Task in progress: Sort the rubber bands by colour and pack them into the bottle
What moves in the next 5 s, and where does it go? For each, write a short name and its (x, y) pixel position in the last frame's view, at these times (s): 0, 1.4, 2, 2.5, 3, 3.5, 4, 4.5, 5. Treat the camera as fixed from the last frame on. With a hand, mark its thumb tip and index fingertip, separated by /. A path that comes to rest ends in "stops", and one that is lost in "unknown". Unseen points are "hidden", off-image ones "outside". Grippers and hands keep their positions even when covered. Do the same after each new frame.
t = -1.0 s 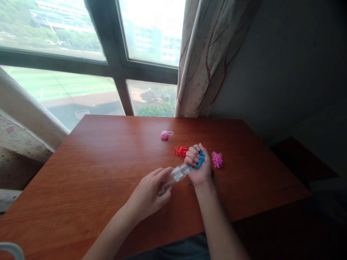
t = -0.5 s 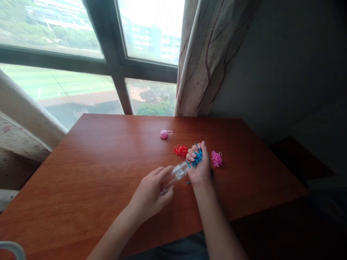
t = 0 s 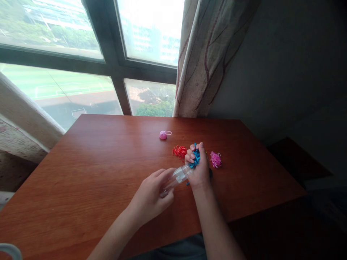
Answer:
clear plastic bottle: (175, 179) (172, 179) (167, 178) (168, 180) (170, 180) (169, 181) (172, 181) stops
large bunch of blue rubber bands: (195, 159) (196, 162) (199, 162) (197, 163) (196, 164) (196, 165) (193, 167) stops
left hand: (168, 191)/(178, 178) (164, 191)/(175, 176) (158, 187)/(169, 171) (160, 190)/(171, 173) (163, 190)/(173, 175) (165, 190)/(174, 176) (168, 190)/(174, 176) stops
right hand: (202, 143)/(198, 150) (197, 150)/(199, 148) (199, 148)/(201, 148) (198, 149)/(198, 151) (199, 147)/(198, 153) (198, 148)/(198, 153) (200, 148)/(196, 156) (198, 148)/(195, 156) (202, 149)/(195, 162)

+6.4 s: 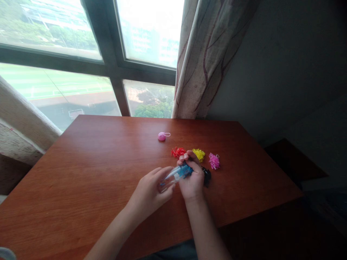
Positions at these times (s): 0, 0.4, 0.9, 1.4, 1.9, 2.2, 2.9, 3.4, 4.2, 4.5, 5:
large bunch of blue rubber bands: (185, 170) (188, 169) (186, 171) (185, 171) (184, 167) (182, 170) (183, 170) (183, 172) (181, 174) (179, 174) (177, 175)
right hand: (187, 160)/(191, 156) (194, 160)/(191, 155) (189, 166)/(192, 151) (185, 169)/(187, 153) (188, 156)/(188, 148) (185, 165)/(188, 151) (194, 148)/(190, 149) (192, 150)/(189, 146) (190, 149)/(180, 149) (187, 152)/(176, 151) (187, 152)/(187, 149)

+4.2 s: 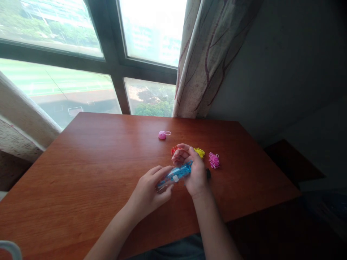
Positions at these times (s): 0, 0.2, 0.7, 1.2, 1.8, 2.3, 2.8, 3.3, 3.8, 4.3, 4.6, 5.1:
clear plastic bottle: (172, 177) (172, 176) (171, 177) (169, 172) (155, 170) (153, 170) (154, 170) (153, 170) (150, 169) (151, 170) stops
large bunch of blue rubber bands: (181, 172) (179, 172) (177, 174) (167, 174) (147, 178) (145, 178) stops
small bunch of blue rubber bands: hidden hidden hidden (189, 169) (182, 177) (182, 177) (181, 178) (179, 175) (178, 174) (176, 174) (177, 174) (180, 174)
left hand: (167, 186)/(175, 170) (169, 184)/(175, 167) (168, 185)/(175, 169) (170, 183)/(170, 165) (158, 178)/(157, 163) (155, 177)/(154, 162) (156, 178)/(156, 163) (155, 177)/(155, 163) (153, 176)/(152, 161) (154, 177)/(153, 162) stops
right hand: (190, 147)/(180, 148) (187, 150)/(177, 149) (187, 151)/(187, 148) (189, 152)/(188, 153) (184, 157)/(175, 161) (191, 186)/(181, 172) (188, 180)/(183, 182) (182, 174)/(180, 174) (165, 184)/(161, 187) (184, 172)/(180, 172) (177, 180)/(177, 173) (182, 176)/(179, 177)

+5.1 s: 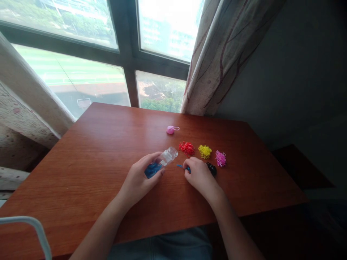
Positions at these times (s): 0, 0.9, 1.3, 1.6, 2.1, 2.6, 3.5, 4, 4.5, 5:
clear plastic bottle: (161, 162) (162, 163) (166, 166) (166, 166) (165, 167) (169, 170) (169, 169) (168, 168) (167, 173) (169, 170)
large bunch of blue rubber bands: (153, 169) (153, 170) (157, 172) (157, 173) (157, 172) (160, 176) (161, 174) (163, 171) (161, 176) (162, 176)
small bunch of blue rubber bands: (187, 168) (182, 165) (195, 157) (193, 169) (192, 169) (187, 158) (180, 161) hidden hidden hidden
left hand: (163, 168)/(163, 155) (163, 169)/(163, 156) (164, 172)/(167, 159) (164, 173)/(167, 160) (164, 173)/(167, 160) (167, 177)/(172, 163) (170, 178)/(172, 162) (172, 175)/(172, 161) (170, 176)/(175, 163) (170, 177)/(171, 162)
right hand: (188, 170)/(184, 171) (183, 166)/(178, 168) (193, 161)/(190, 161) (192, 170)/(188, 171) (193, 171)/(189, 172) (186, 161)/(184, 161) (188, 158)/(181, 156) (188, 165)/(173, 162) (168, 167)/(164, 154) (204, 162)/(197, 157)

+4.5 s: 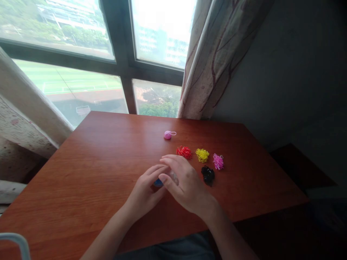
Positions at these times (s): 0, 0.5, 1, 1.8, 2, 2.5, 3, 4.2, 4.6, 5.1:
clear plastic bottle: (165, 178) (167, 176) (160, 172) (162, 171) (163, 172) (163, 171) (165, 173) (181, 181) stops
large bunch of blue rubber bands: (159, 182) (161, 182) (157, 176) (157, 177) (158, 177) (158, 177) (160, 178) (172, 192) stops
bunch of black rubber bands: (208, 175) (208, 175) (208, 175) (208, 175) (207, 173) (215, 170) (225, 167) (205, 157) stops
left hand: (168, 182)/(173, 168) (168, 183)/(168, 168) (163, 178)/(162, 164) (165, 179)/(164, 165) (165, 179)/(164, 165) (166, 180)/(164, 166) (167, 180)/(165, 166) (180, 189)/(182, 174) (181, 188)/(183, 174) (179, 189)/(183, 177)
right hand: (165, 173)/(161, 159) (201, 166)/(195, 161) (218, 171)/(216, 167) (198, 174)/(201, 165) (199, 172)/(201, 168) (199, 170)/(202, 176) (218, 160)/(218, 168) (205, 145)/(200, 156) (207, 146)/(203, 159) (207, 147)/(201, 156)

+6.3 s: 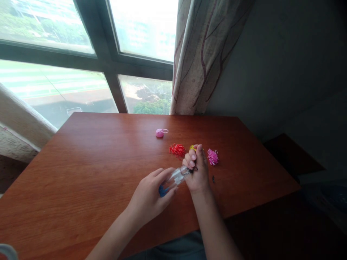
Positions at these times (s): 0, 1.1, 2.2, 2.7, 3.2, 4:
left hand: (173, 187)/(177, 173) (172, 188)/(177, 176) (171, 192)/(175, 182) (173, 191)/(177, 179) stops
right hand: (200, 146)/(195, 149) (194, 149)/(194, 153) (196, 149)/(192, 161) (195, 149)/(193, 157) (196, 148)/(193, 154) (201, 149)/(196, 156)

